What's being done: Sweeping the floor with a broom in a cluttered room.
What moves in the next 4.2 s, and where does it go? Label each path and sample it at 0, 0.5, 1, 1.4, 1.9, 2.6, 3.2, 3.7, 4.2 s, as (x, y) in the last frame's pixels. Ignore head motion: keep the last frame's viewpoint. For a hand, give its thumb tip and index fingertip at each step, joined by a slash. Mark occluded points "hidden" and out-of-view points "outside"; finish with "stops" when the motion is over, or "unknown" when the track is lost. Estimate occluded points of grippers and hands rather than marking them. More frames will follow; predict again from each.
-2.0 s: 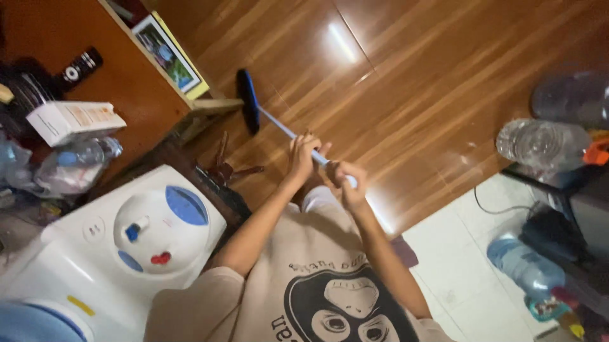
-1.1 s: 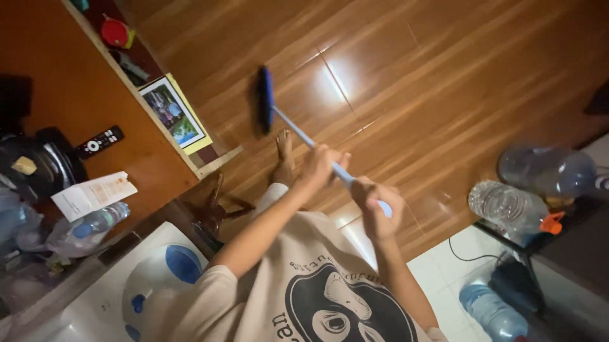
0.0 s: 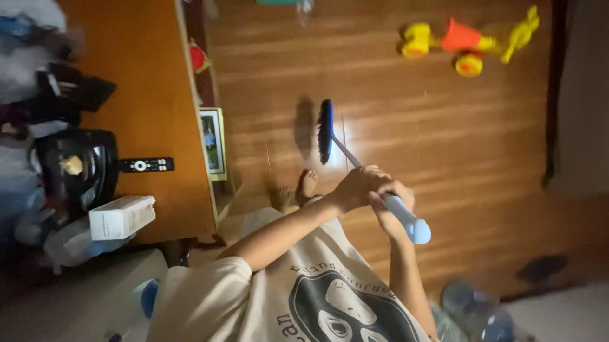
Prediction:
blue broom with black bristles: (352, 160) (295, 78) (269, 106) (327, 144) (324, 76) (315, 63) (363, 110) (338, 71) (421, 162)
left hand: (390, 193)/(388, 186) (313, 114)/(300, 72) (307, 100)/(311, 111) (394, 125)/(393, 139) (375, 51)/(380, 59) (333, 74)/(333, 69) (393, 34)/(407, 31) (367, 65)/(372, 62) (451, 129)/(459, 125)
right hand: (373, 195)/(383, 197) (308, 111)/(314, 111) (283, 135)/(289, 130) (358, 131)/(349, 129) (355, 74)/(343, 71) (325, 80)/(319, 77) (364, 99)/(357, 85) (348, 73)/(343, 70) (410, 141)/(407, 135)

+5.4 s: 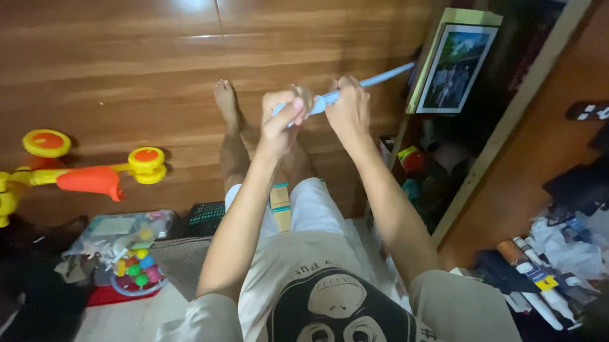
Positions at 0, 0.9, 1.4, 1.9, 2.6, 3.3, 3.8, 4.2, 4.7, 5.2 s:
blue broom with black bristles: (369, 82) (338, 55) (302, 59) (299, 98) (236, 107) (336, 133) (305, 179) (340, 215) (369, 208) (399, 285)
left hand: (300, 105)/(295, 123) (260, 91)/(262, 100) (219, 119)/(222, 141) (182, 169)/(188, 186) (120, 252)/(120, 259) (269, 172)/(274, 170) outside (291, 252)/(276, 252) (340, 316)/(320, 324) outside
right hand: (330, 87)/(338, 93) (331, 62)/(337, 65) (281, 75)/(291, 82) (265, 123)/(276, 126) (205, 128)/(220, 136) (306, 135)/(305, 132) (255, 178)/(261, 185) (302, 190)/(306, 187) (315, 187)/(317, 188) (356, 255)/(354, 260)

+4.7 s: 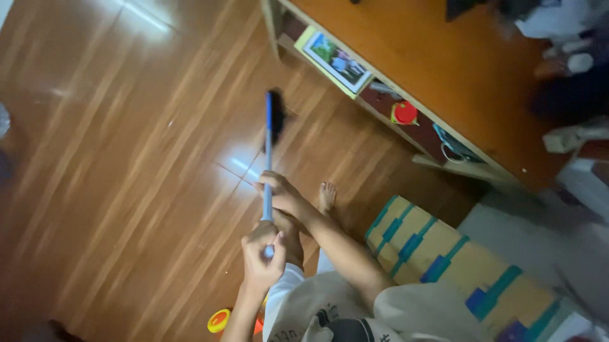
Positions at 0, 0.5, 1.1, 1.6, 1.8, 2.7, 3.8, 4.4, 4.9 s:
blue broom with black bristles: (268, 166) (398, 195) (465, 206) (497, 208) (473, 202) (445, 189) (451, 197) (440, 194) (442, 191)
left hand: (281, 234)/(271, 247) (358, 242)/(350, 253) (486, 270)/(473, 264) (470, 221)/(457, 222) (459, 213)/(451, 218) (457, 231)/(449, 230) (424, 209)/(421, 215) (459, 208)/(454, 214) (495, 249)/(487, 255)
right hand: (257, 187)/(264, 187) (360, 207)/(368, 212) (421, 209)/(423, 216) (459, 206)/(460, 210) (441, 202)/(444, 205) (410, 188)/(412, 188) (425, 199)/(423, 202) (413, 185)/(414, 184) (416, 208)/(422, 196)

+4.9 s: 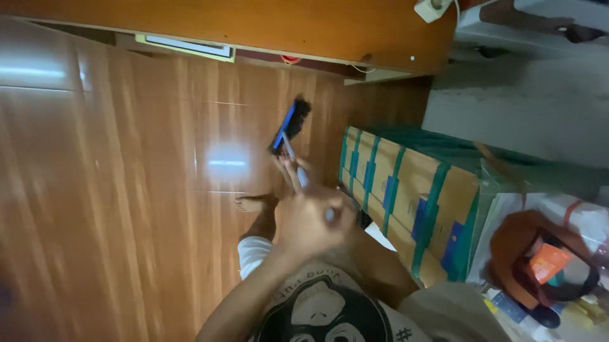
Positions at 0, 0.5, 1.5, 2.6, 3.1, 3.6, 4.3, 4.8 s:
blue broom with black bristles: (294, 160) (330, 162) (161, 272) (64, 323) (209, 152) (67, 198) (124, 178) (36, 246)
left hand: (346, 207)/(341, 217) (328, 255)/(322, 262) outside outside (187, 215)/(188, 225) (80, 241)/(87, 254) (103, 258)/(103, 272) (41, 289)/(49, 300)
right hand: (296, 179)/(297, 163) (312, 179)/(313, 179) (181, 275)/(190, 271) (102, 316)/(121, 311) (224, 163)/(228, 161) (106, 205)/(115, 201) (170, 182)/(181, 179) (92, 231)/(103, 226)

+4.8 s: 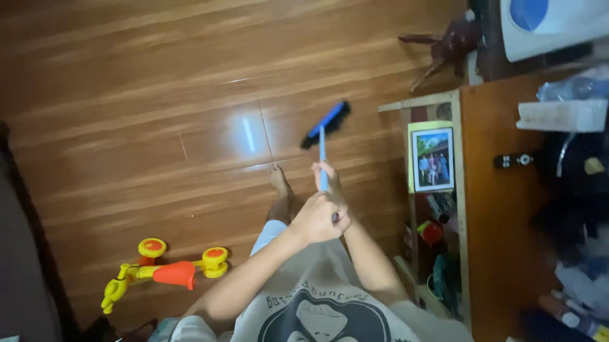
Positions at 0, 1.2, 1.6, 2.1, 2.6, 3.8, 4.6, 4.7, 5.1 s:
blue broom with black bristles: (323, 158) (260, 108) (276, 102) (344, 137) outside outside outside outside outside
left hand: (345, 219)/(334, 223) (260, 157)/(243, 161) (278, 178)/(256, 180) (334, 144)/(324, 149) (381, 45)/(361, 49) outside outside outside outside
right hand: (314, 168)/(319, 175) (263, 126)/(270, 135) (273, 125)/(283, 136) (328, 147)/(332, 152) (330, 35)/(337, 47) outside outside outside outside

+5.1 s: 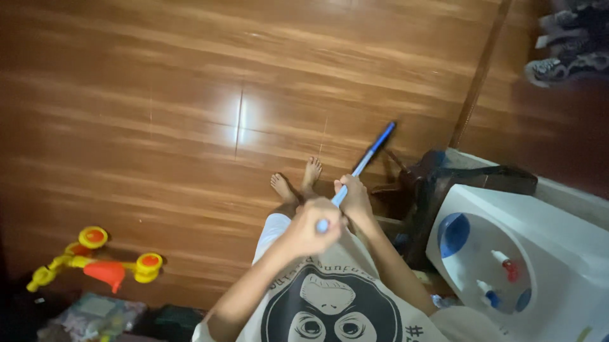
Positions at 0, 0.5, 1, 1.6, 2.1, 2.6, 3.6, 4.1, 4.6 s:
blue broom with black bristles: (355, 174) (279, 161) (171, 297) outside outside (194, 310) outside (188, 330) outside
left hand: (341, 230)/(326, 232) (300, 232)/(289, 239) outside outside/(167, 339) (188, 336)/(193, 340) (217, 279)/(216, 278) (234, 329)/(235, 327) (227, 304)/(224, 304) outside
right hand: (335, 180)/(343, 187) (281, 168)/(289, 173) (194, 282)/(210, 285) outside outside (195, 333)/(206, 330) outside outside outside

